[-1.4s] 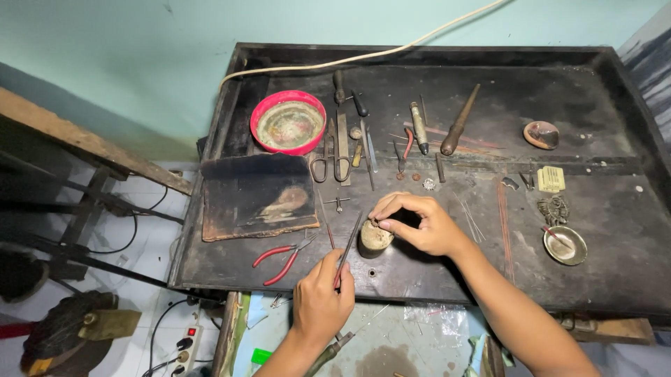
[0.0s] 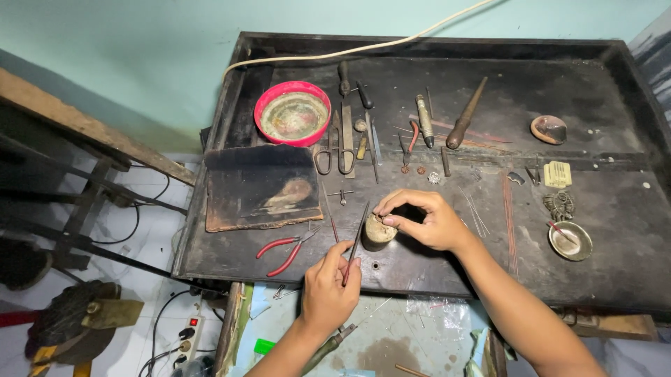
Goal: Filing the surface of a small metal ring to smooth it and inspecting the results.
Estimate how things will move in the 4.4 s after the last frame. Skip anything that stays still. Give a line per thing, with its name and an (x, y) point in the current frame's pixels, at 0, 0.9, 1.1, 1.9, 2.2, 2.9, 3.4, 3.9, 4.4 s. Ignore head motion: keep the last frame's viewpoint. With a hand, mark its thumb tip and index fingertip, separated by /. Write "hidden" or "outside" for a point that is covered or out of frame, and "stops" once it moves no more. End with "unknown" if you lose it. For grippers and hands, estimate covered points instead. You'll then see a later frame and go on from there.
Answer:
slim metal file with red handle: (356, 241) (359, 237) (358, 236) (351, 244) (351, 245) (352, 243) (345, 250) (351, 252) (366, 235)
left hand: (356, 262)/(355, 247) (357, 262)/(353, 244) (356, 262)/(354, 244) (344, 261)/(341, 262) (345, 260)/(344, 254) (346, 265)/(345, 259) (327, 278)/(329, 270) (339, 271)/(345, 257) (350, 263)/(355, 243)

